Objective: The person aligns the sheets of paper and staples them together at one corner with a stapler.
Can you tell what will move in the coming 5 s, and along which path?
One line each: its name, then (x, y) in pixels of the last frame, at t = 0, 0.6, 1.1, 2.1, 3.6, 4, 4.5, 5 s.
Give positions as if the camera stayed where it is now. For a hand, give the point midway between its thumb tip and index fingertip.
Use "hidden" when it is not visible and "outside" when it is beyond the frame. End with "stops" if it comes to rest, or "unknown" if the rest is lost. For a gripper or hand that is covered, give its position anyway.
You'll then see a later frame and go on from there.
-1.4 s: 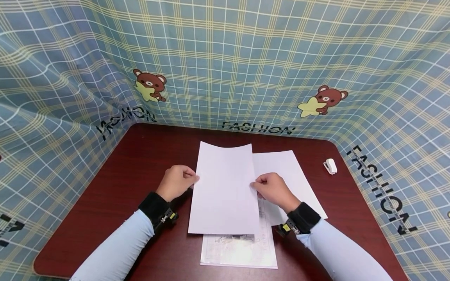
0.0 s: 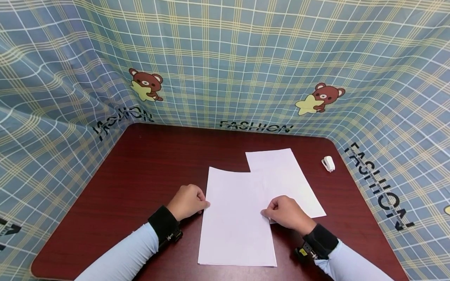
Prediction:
white paper sheet: (283, 181) (283, 181) (283, 181) (283, 181) (289, 181) (293, 179) (293, 175) (272, 177)
left hand: (206, 205) (212, 199) (229, 194) (257, 184) (268, 169) (270, 166) (268, 165) (244, 158)
right hand: (267, 215) (275, 208) (286, 195) (298, 182) (311, 170) (315, 163) (320, 158) (301, 165)

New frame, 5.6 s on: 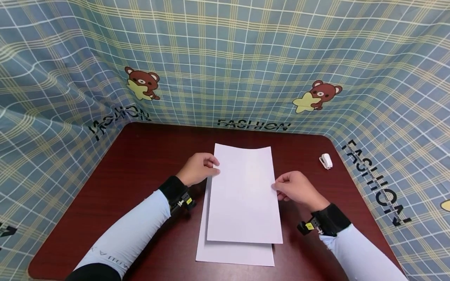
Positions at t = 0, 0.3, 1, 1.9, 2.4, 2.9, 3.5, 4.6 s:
white paper sheet: (244, 194) (240, 199) (236, 211) stops
left hand: (219, 169) (214, 175) (211, 186) (207, 189) (224, 179) (243, 182) (242, 185) (246, 168)
right hand: (275, 188) (270, 195) (266, 205) (269, 210) (268, 196) (262, 178) (260, 175) (258, 176)

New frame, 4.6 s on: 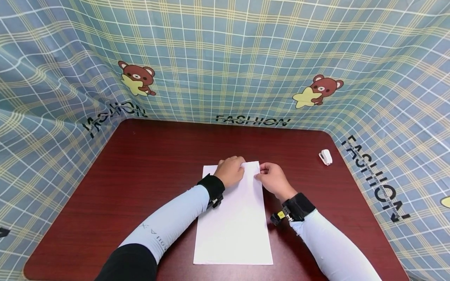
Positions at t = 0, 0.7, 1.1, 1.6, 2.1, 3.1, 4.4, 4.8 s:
small white stapler: (326, 157) (323, 153) (323, 156) (298, 162) (270, 177) (262, 179) hidden hidden
right hand: (257, 173) (326, 154) (329, 162) (302, 163) (273, 177) (264, 176) (258, 161) (256, 163)

